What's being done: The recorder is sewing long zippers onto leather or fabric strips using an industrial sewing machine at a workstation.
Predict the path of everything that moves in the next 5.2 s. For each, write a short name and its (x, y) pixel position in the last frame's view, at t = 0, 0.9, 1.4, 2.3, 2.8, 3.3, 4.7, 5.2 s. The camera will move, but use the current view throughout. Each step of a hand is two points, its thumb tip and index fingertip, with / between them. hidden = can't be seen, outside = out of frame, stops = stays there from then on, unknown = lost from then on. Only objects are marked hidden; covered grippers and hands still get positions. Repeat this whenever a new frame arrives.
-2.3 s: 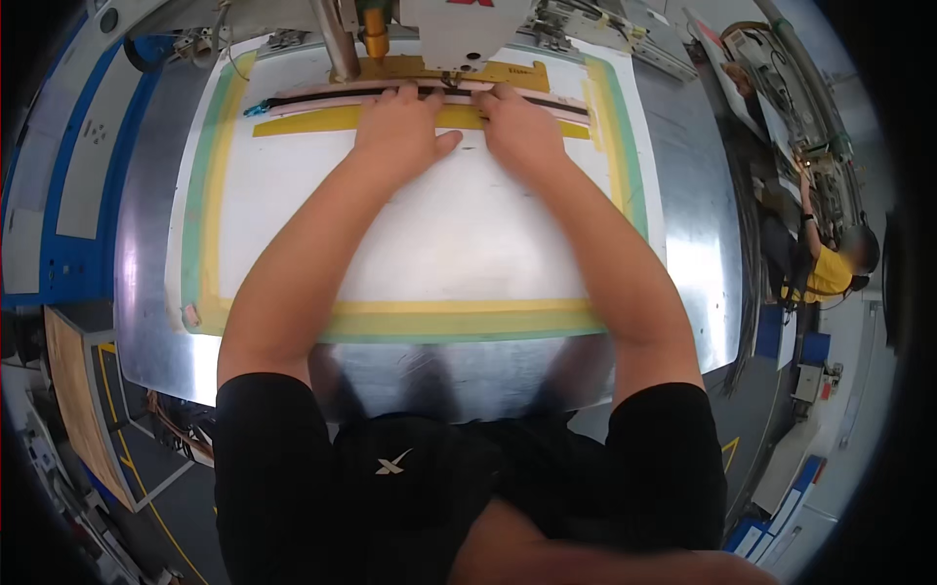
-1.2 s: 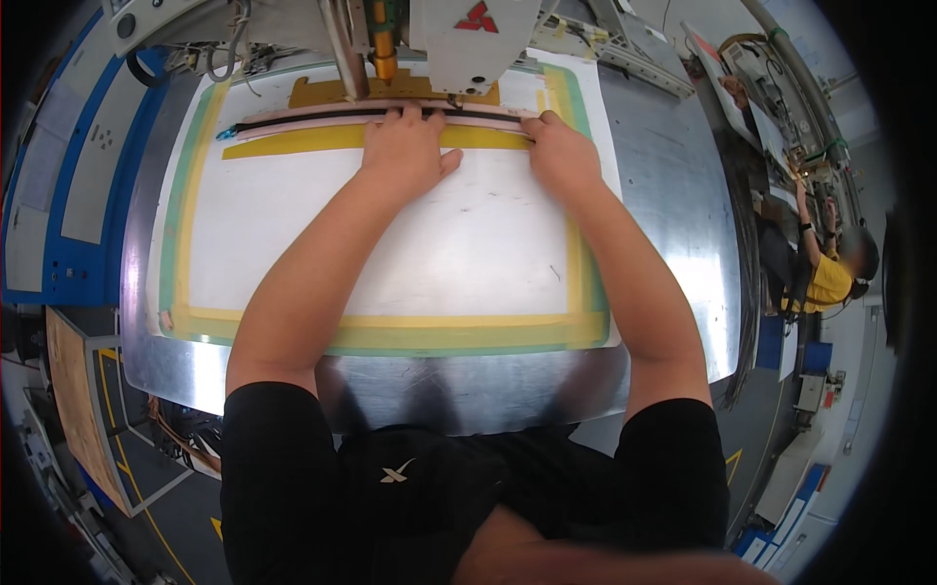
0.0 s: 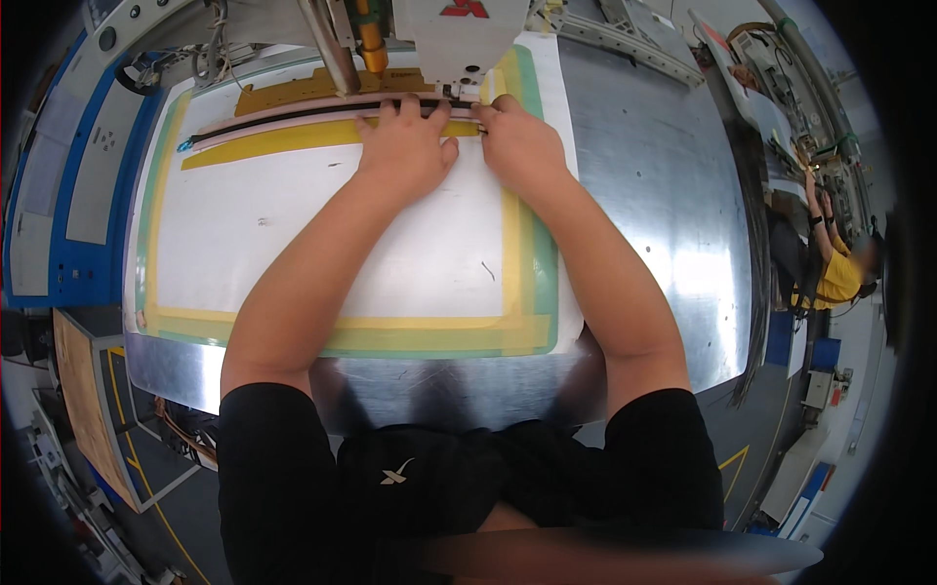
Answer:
black strap with blue-wrapped clasp: (331, 107) (308, 108) (357, 104) (357, 103) (377, 99) (460, 101) (585, 116) (573, 118)
small black thread snips: (482, 130) (468, 129) (530, 125) (517, 126) (532, 126) (622, 141) hidden (479, 123)
left hand: (448, 144)/(439, 104) (394, 146)/(370, 105) (290, 145)/(265, 115) (295, 142)/(273, 113) (314, 141)/(290, 109) (354, 140)/(333, 101) (432, 123)/(430, 97) (444, 132)/(440, 93)
right hand: (496, 133)/(481, 114) (475, 135)/(464, 106) (536, 131)/(528, 107) (513, 131)/(515, 106) (533, 128)/(535, 109) (622, 139)/(618, 124) (508, 119)/(499, 112) (501, 127)/(486, 121)

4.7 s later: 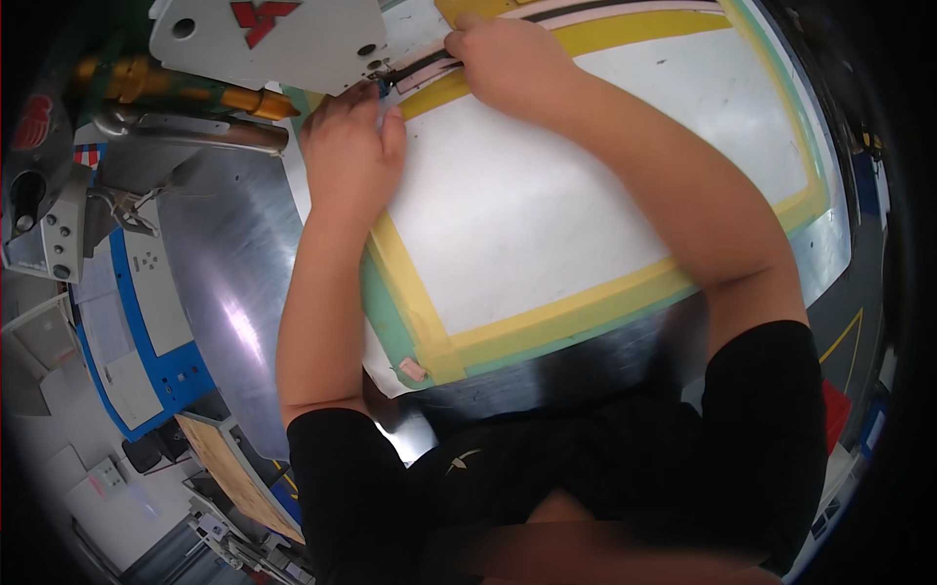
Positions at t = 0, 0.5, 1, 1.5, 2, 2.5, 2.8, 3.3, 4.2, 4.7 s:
black strap with blue-wrapped clasp: (564, 12) (550, 21) (560, 14) (552, 15) (546, 18) (544, 18) (541, 20) (560, 13) (555, 14) (512, 27)
small black thread snips: hidden (446, 82) (446, 87) (454, 83) (462, 82) (463, 83) (457, 79) (499, 55) hidden hidden
left hand: (393, 114)/(375, 86) (410, 116)/(381, 78) (416, 116)/(384, 80) (418, 115)/(387, 80) (422, 114)/(387, 77) (425, 114)/(387, 77) (434, 109)/(388, 77) (440, 106)/(385, 77) (440, 104)/(398, 77) (447, 104)/(411, 69)
right hand: (476, 60)/(463, 56) (472, 74)/(453, 75) (462, 76)/(443, 77) (465, 74)/(442, 73) (471, 73)/(438, 68) (468, 77)/(437, 67) (465, 76)/(436, 67) (518, 51)/(485, 41) (518, 51)/(498, 46) (545, 43)/(521, 39)

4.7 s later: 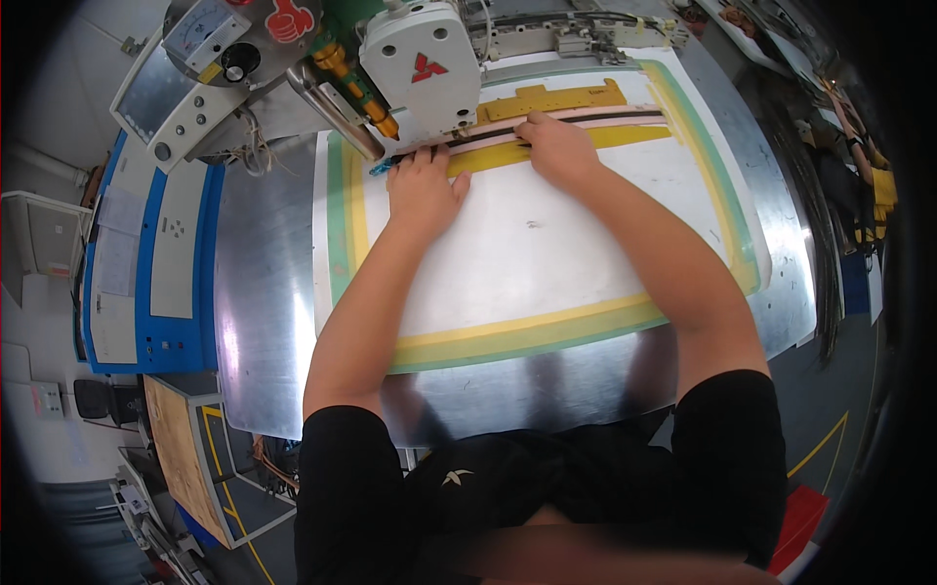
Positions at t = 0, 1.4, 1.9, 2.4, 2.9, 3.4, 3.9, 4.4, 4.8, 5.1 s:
black strap with blue-wrapped clasp: (520, 129) (476, 137) (467, 141) (444, 147) (417, 157) (399, 163) (390, 162) (383, 166) (379, 170) (386, 166)
small black thread snips: hidden hidden hidden hidden hidden hidden (522, 146) (515, 160) (540, 160) (532, 157)
left hand: (464, 175)/(446, 145) (480, 177)/(458, 146) (486, 174)/(464, 141) (491, 173)/(471, 141) (488, 172)/(464, 142) (487, 174)/(463, 143) (486, 174)/(466, 141) (487, 175)/(466, 143) (418, 189)/(394, 161) (284, 207)/(265, 201)
right hand: (540, 143)/(526, 139) (528, 143)/(518, 141) (534, 143)/(518, 140) (540, 142)/(523, 135) (561, 137)/(541, 131) (551, 139)/(530, 133) (540, 142)/(513, 135) (531, 155)/(503, 146) (548, 156)/(519, 143) (541, 157)/(514, 143)

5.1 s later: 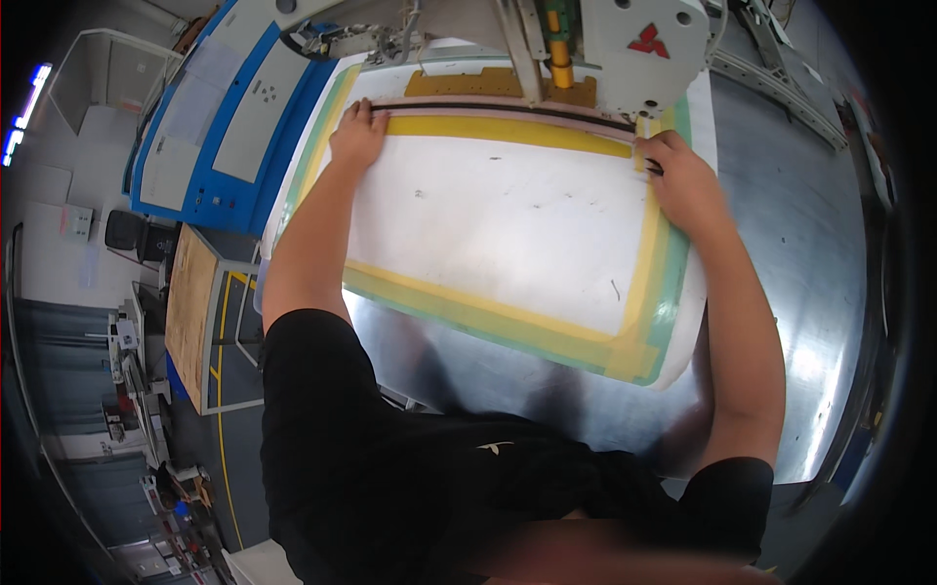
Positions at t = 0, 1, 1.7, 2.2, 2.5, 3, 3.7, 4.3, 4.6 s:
black strap with blue-wrapped clasp: (505, 108) (471, 199) (465, 247) (571, 224) (833, 274) hidden hidden hidden hidden
small black thread snips: (654, 167) (648, 168) (596, 152) (787, 246) (855, 391) hidden hidden (859, 299) (732, 190)
left hand: (384, 109)/(366, 97) (327, 261)/(324, 284) (308, 284)/(307, 309) (415, 239)/(399, 224) (439, 246)/(431, 226) (406, 217)/(404, 204) (404, 207)/(399, 197) (365, 276)/(353, 267) (309, 371)/(306, 373)
right hand: (663, 171)/(643, 144) (649, 182)/(647, 151) (602, 164)/(592, 142) (781, 252)/(784, 242) unknown

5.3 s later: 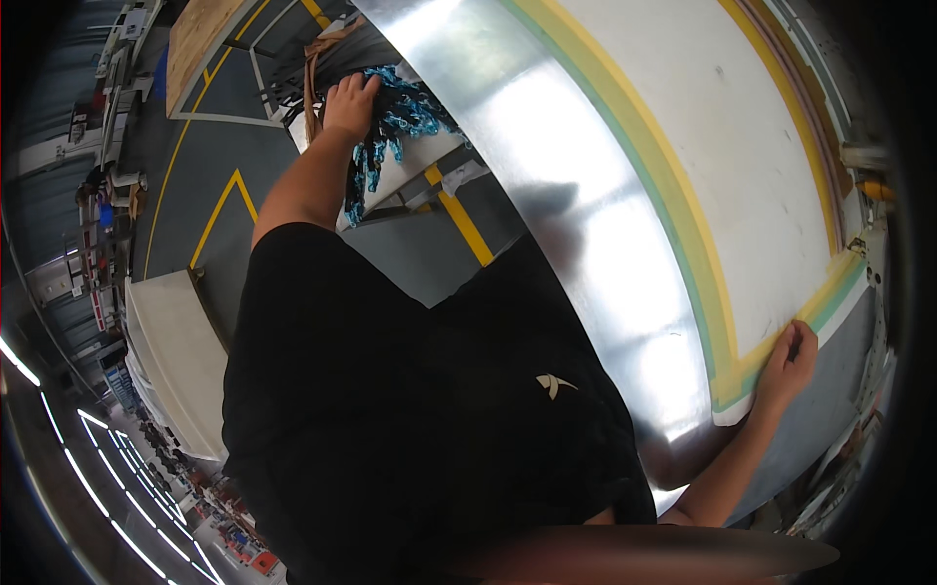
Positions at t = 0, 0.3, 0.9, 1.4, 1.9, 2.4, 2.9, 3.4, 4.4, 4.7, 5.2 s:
bundle of black straps with blue-wrapped clasps: (356, 124) (354, 107) (280, 61) hidden (769, 243) (738, 246) (759, 310) (784, 307) stops
black strap with blue-wrapped clasp: hidden hidden hidden hidden hidden hidden (773, 291) (815, 272) (834, 238) stops
small black thread snips: (794, 347) (794, 345) (794, 349) (797, 354) hidden hidden hidden (808, 255) (798, 165) (794, 159) (796, 155)
left hand: (361, 101)/(377, 79) (356, 106)/(367, 95) outside unknown
right hand: (793, 329)/(797, 322) (793, 329)/(797, 323) (792, 327)/(795, 322) (728, 391)/(802, 240) (725, 397)/(729, 406) (747, 400)/(753, 406) (773, 397)/(791, 390) (802, 243)/(809, 233) (801, 171)/(799, 145) (798, 166)/(795, 141) (803, 163)/(795, 135)

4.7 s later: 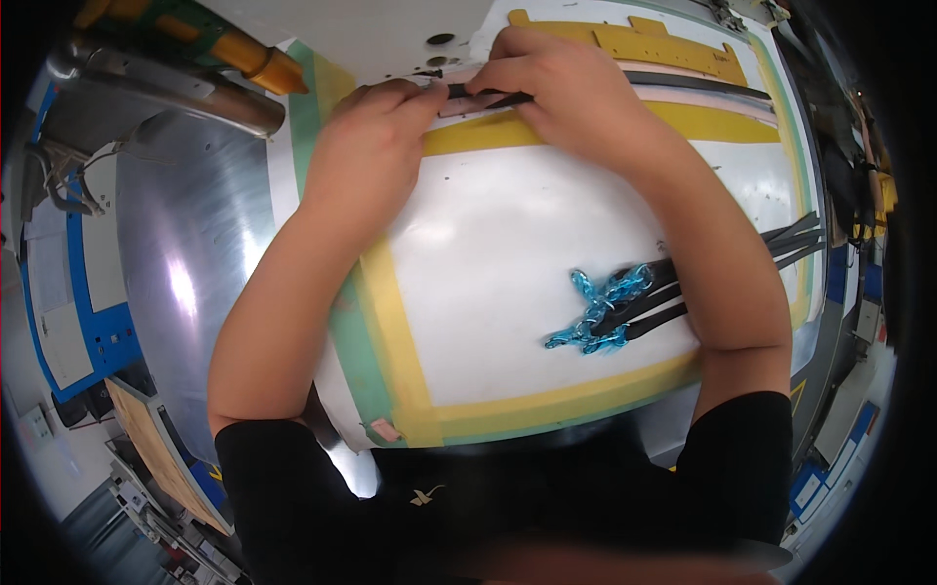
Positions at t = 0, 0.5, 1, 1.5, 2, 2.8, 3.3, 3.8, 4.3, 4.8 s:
black strap with blue-wrapped clasp: (630, 78) (636, 79) (627, 87) (566, 79) (585, 75) (629, 72) (627, 78) (611, 77) (639, 79) (641, 78)
small black thread snips: (508, 101) (504, 97) hidden hidden hidden hidden hidden hidden (498, 121) (495, 123)
left hand: (415, 120)/(442, 91) (407, 126)/(441, 90) (408, 126)/(448, 86) (412, 126)/(448, 85) (395, 126)/(440, 79) (394, 123)/(433, 80) (408, 131)/(436, 86) (443, 125)/(444, 85) (457, 147)/(443, 105) (442, 150)/(434, 111)
right hand: (520, 97)/(483, 86) (518, 87)/(474, 83) (521, 67)/(487, 64) (476, 79)/(494, 37) (608, 71)/(641, 55) (760, 107)/(785, 99) (774, 120)/(773, 107) (682, 91)/(689, 93) (524, 111)/(517, 104) (515, 109)/(509, 103)

